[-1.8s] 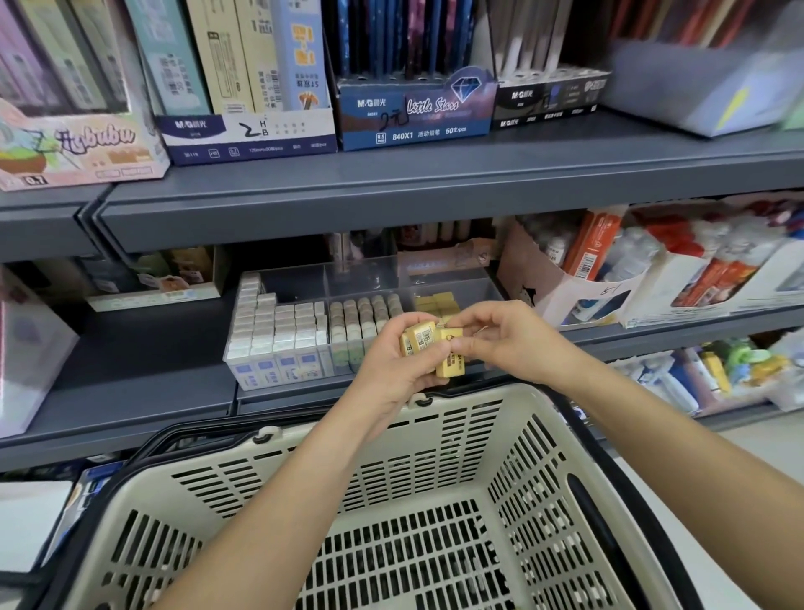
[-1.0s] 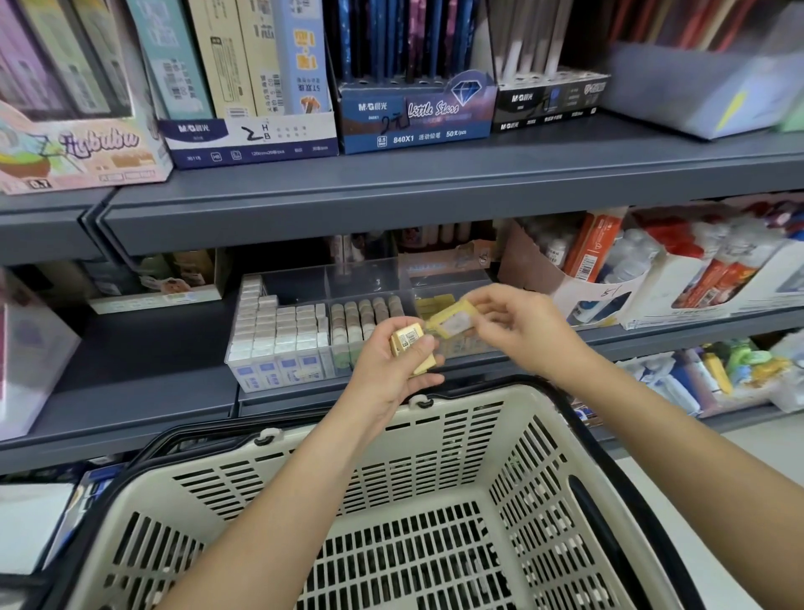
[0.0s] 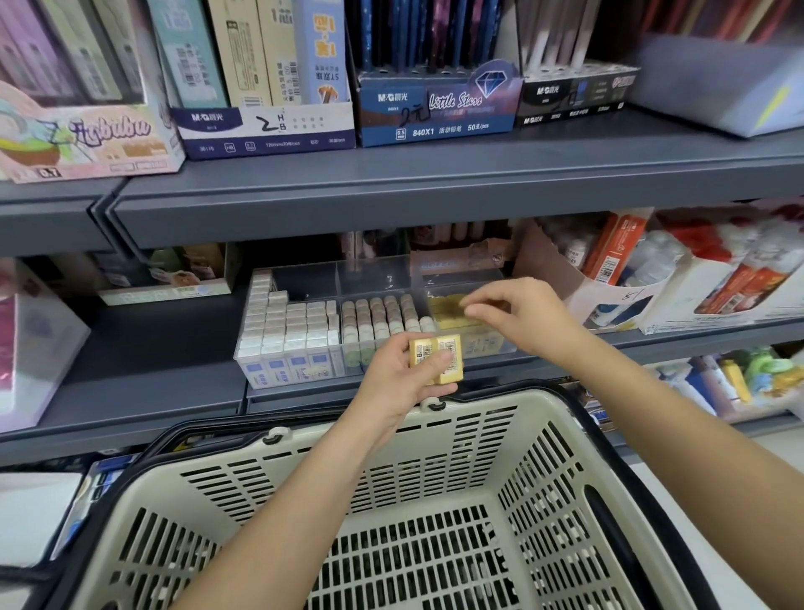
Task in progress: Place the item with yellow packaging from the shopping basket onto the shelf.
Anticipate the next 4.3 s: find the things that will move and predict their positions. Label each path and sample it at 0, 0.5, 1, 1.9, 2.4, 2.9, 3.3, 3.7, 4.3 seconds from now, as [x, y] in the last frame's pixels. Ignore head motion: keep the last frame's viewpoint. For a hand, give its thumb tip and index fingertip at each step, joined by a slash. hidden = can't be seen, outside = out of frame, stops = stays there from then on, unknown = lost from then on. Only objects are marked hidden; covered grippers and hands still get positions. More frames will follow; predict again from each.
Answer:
yellow eraser: [448, 357] [487, 287] [486, 311] [486, 311] [486, 311] hidden hidden hidden hidden
yellow eraser: [422, 355] [427, 354] [428, 345] [492, 289] [493, 298] hidden hidden hidden hidden
yellow eraser: hidden hidden hidden hidden hidden outside outside outside [293, 589]
left hand: [448, 354]/[441, 337] [438, 351]/[447, 338] [436, 351]/[443, 331] [406, 388]/[414, 376] [378, 466]/[383, 449] [226, 587]/[236, 555] [214, 597]/[218, 557] outside/[254, 551] outside/[290, 565]
right hand: [468, 308]/[459, 304] [503, 283]/[497, 276] [489, 301]/[480, 301] [500, 279]/[492, 275] [493, 289]/[482, 285] outside/[284, 581] outside outside outside

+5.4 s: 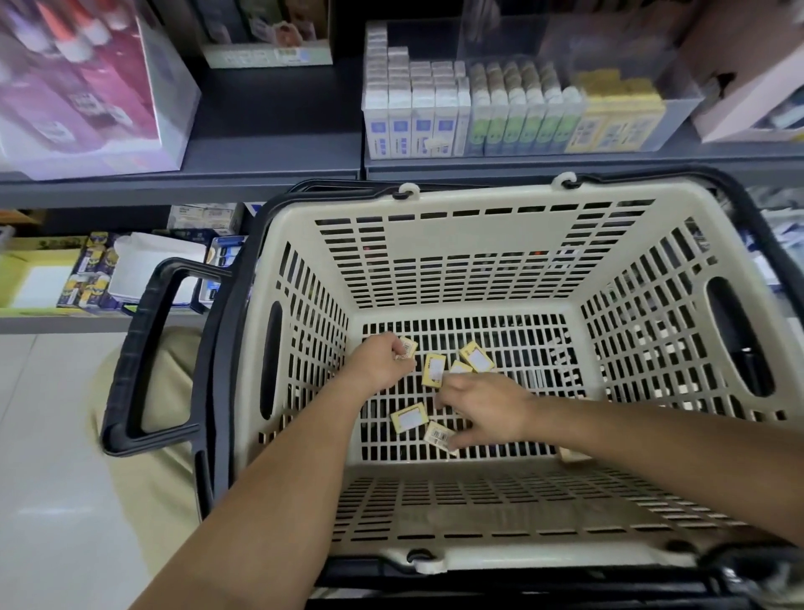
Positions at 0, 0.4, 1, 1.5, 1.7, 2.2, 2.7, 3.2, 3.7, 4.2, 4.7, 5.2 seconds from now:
yellow eraser: [574, 454] [574, 454] [576, 445] [519, 379] [515, 379] [499, 350] [481, 324] [558, 266] [715, 43] [644, 62] [643, 71] hidden
yellow eraser: hidden [500, 351] [500, 351] [500, 351] [500, 351] [486, 352] [470, 353] [526, 268] [574, 120] [556, 138] [554, 134] [557, 126]
yellow eraser: [406, 347] [407, 348] [408, 348] [408, 348] [411, 343] [420, 327] [461, 340] [524, 257] [558, 86] [535, 114] [531, 112] [528, 99]
yellow eraser: [477, 358] [480, 357] [460, 351] stops
yellow eraser: [441, 436] [443, 410] [443, 410] [443, 410] [443, 410] [443, 410] [443, 410] [443, 410] hidden hidden hidden hidden
left hand: [412, 359]/[404, 353] [477, 398]/[474, 337] [571, 455]/[587, 421] [479, 375]/[485, 339] [436, 357]/[433, 322] [420, 340]/[416, 318] [489, 292]/[498, 330] [563, 245]/[561, 255] [575, 106]/[580, 87] [554, 126]/[558, 103] [557, 120]/[556, 101] [557, 106]/[564, 101]
right hand: [443, 442]/[435, 399] [520, 397]/[517, 370] [557, 360]/[559, 339] [533, 375]/[533, 342] [524, 389]/[522, 353] [503, 363]/[500, 330] [485, 339]/[475, 315] [551, 262]/[553, 243] [720, 38]/[724, 27] [647, 63]/[636, 52] [639, 60]/[625, 67] [573, 93]/[564, 91]

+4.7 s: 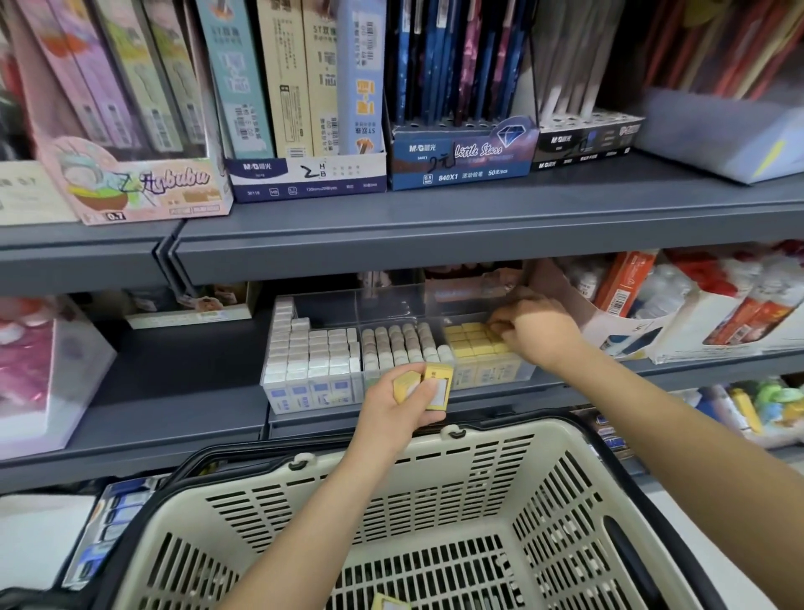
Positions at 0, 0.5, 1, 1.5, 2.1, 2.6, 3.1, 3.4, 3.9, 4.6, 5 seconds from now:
yellow eraser: [436, 385] [436, 381] [432, 360] [463, 296] [455, 317] hidden hidden hidden hidden hidden hidden
yellow eraser: [406, 385] [401, 376] [394, 376] [389, 380] [408, 380] [420, 378] [466, 310] [448, 304] [449, 318] stops
left hand: [434, 380]/[429, 366] [430, 371]/[434, 368] [431, 380]/[422, 357] [403, 381]/[406, 371] [414, 391]/[415, 370] [412, 385]/[419, 364] [428, 398]/[429, 388] [424, 410]/[426, 403] [409, 434]/[415, 415] outside/[396, 582] outside/[380, 594]
right hand: [492, 320]/[484, 320] [439, 365]/[433, 360] [449, 351]/[435, 339] [483, 295]/[475, 285] [456, 306]/[444, 309] [428, 373]/[421, 359] [477, 306]/[469, 299] [459, 292]/[450, 294] [467, 309]/[451, 307] outside outside

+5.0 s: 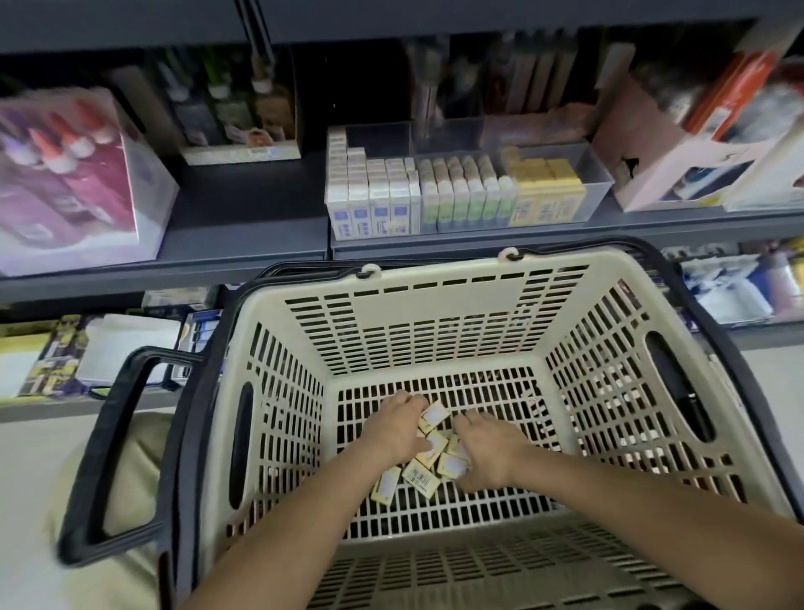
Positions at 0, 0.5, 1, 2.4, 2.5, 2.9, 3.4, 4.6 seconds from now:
yellow eraser: [433, 415] [440, 405] [425, 406] [408, 386] [387, 387] [390, 397] [407, 401] [453, 296]
yellow eraser: [459, 447] [456, 400] [443, 391] hidden hidden hidden [419, 399] [463, 308]
yellow eraser: [452, 465] hidden hidden [427, 410] [427, 410] [426, 409] [427, 405] [483, 316]
yellow eraser: [431, 449] [431, 449] [431, 449] [431, 449] [431, 449] [431, 449] [431, 449] [499, 333]
left hand: [433, 440]/[425, 401] [450, 399]/[455, 404] [438, 383]/[441, 392] [422, 380]/[420, 380] [403, 376]/[398, 372] [405, 377]/[399, 374] [437, 399]/[431, 389] [489, 305]/[483, 288]
right hand: [461, 484]/[460, 434] [438, 425]/[450, 387] [443, 416]/[438, 379] [447, 383]/[438, 377] [443, 399]/[431, 382] [434, 410]/[429, 398] [432, 379]/[434, 388] [504, 314]/[495, 308]

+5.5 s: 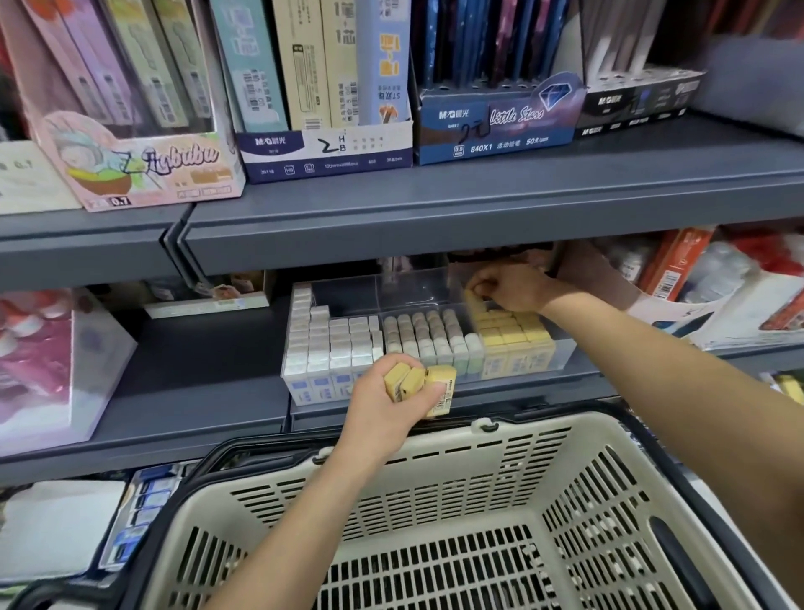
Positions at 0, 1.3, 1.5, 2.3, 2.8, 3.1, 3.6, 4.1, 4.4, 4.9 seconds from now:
yellow eraser: [397, 379] [410, 379] [416, 382] [415, 359] [435, 381] [432, 379] [437, 378] [506, 277] [499, 299] hidden
yellow eraser: [412, 382] [470, 279] [477, 281] hidden hidden hidden hidden hidden hidden hidden
yellow eraser: [440, 390] [436, 384] [445, 383] [477, 337] [468, 269] [471, 272] [468, 285] stops
left hand: [441, 388]/[429, 375] [444, 385]/[444, 370] [446, 382]/[444, 373] [432, 360]/[432, 354] [447, 386]/[456, 365] [441, 383]/[440, 361] [443, 381]/[441, 361] [419, 381]/[415, 353] [419, 384]/[415, 358] [424, 453]/[438, 439]
right hand: [480, 285]/[466, 286] [484, 272]/[474, 266] [477, 274]/[466, 276] [481, 310]/[478, 311] [474, 261]/[469, 258] [475, 273]/[471, 274] [436, 370]/[430, 363] [513, 272]/[505, 266] [501, 286]/[493, 295] [511, 319]/[493, 318]

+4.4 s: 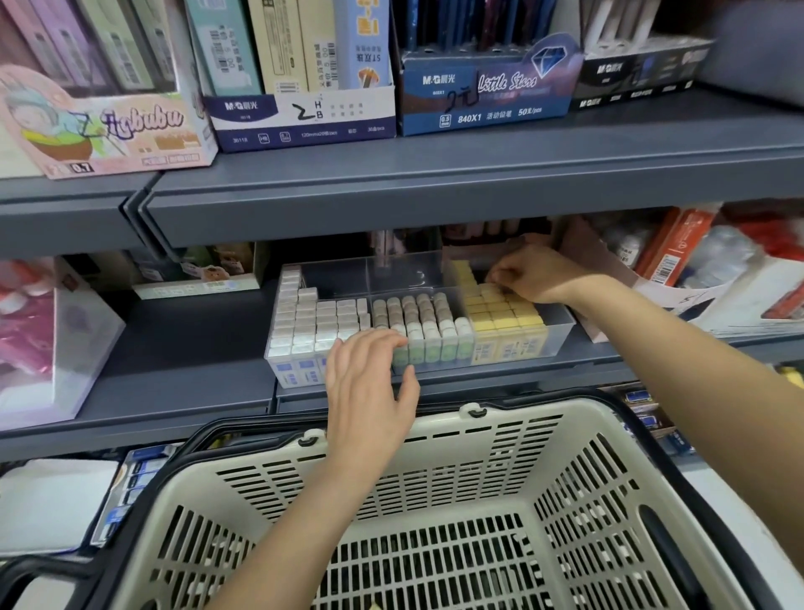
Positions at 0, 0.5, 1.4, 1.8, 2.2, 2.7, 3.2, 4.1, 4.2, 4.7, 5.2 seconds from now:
yellow eraser: hidden outside outside outside [330, 594] [321, 590] [367, 525] [403, 364] [403, 362] [404, 362] [395, 359]
yellow eraser: hidden hidden outside outside [357, 570] [354, 567] [410, 504] [435, 358] [435, 357] [435, 357] [464, 319]
yellow eraser: hidden hidden outside outside outside outside [434, 538] [490, 265] [485, 275] hidden hidden
left hand: [406, 369]/[402, 342] [406, 437]/[420, 423] outside/[376, 591] [385, 585]/[392, 593] [365, 578]/[365, 562] [365, 574]/[360, 547] [413, 515]/[411, 487] [431, 362]/[431, 348] [433, 361]/[431, 348] [433, 359]/[433, 344] [410, 362]/[408, 347]
right hand: [495, 271]/[487, 280] [501, 303]/[482, 302] outside outside outside/[376, 583] outside [448, 532]/[437, 512] [494, 254]/[487, 248] [489, 268]/[480, 269] [456, 270]/[454, 280] [462, 308]/[461, 300]

